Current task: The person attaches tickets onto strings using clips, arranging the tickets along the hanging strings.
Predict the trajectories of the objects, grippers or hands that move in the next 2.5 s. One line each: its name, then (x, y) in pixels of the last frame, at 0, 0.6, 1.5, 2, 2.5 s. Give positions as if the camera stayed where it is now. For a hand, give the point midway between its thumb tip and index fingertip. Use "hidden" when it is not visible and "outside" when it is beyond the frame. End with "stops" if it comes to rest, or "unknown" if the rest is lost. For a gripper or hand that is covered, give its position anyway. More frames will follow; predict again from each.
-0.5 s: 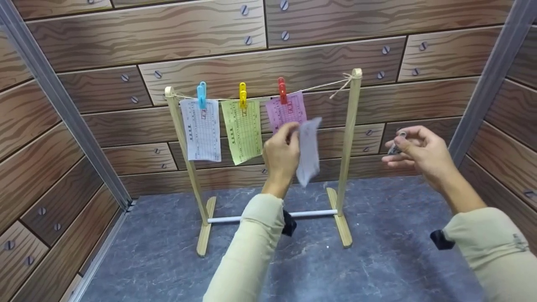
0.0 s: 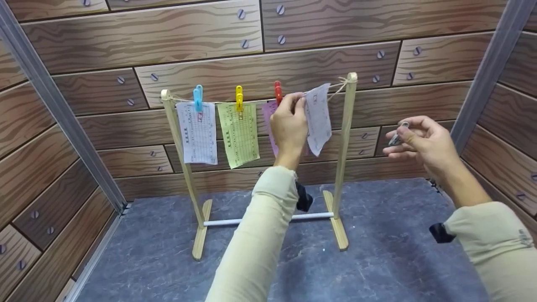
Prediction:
white paper ticket: (317, 118) (329, 120) (328, 123) (328, 131) hidden
gray clothespin clip: (398, 135) (381, 93) (331, 83) (325, 91) (324, 85)
left hand: (311, 104) (319, 96) (318, 99) (318, 102) unknown
right hand: (403, 133) (385, 91) (333, 75) (325, 91) unknown

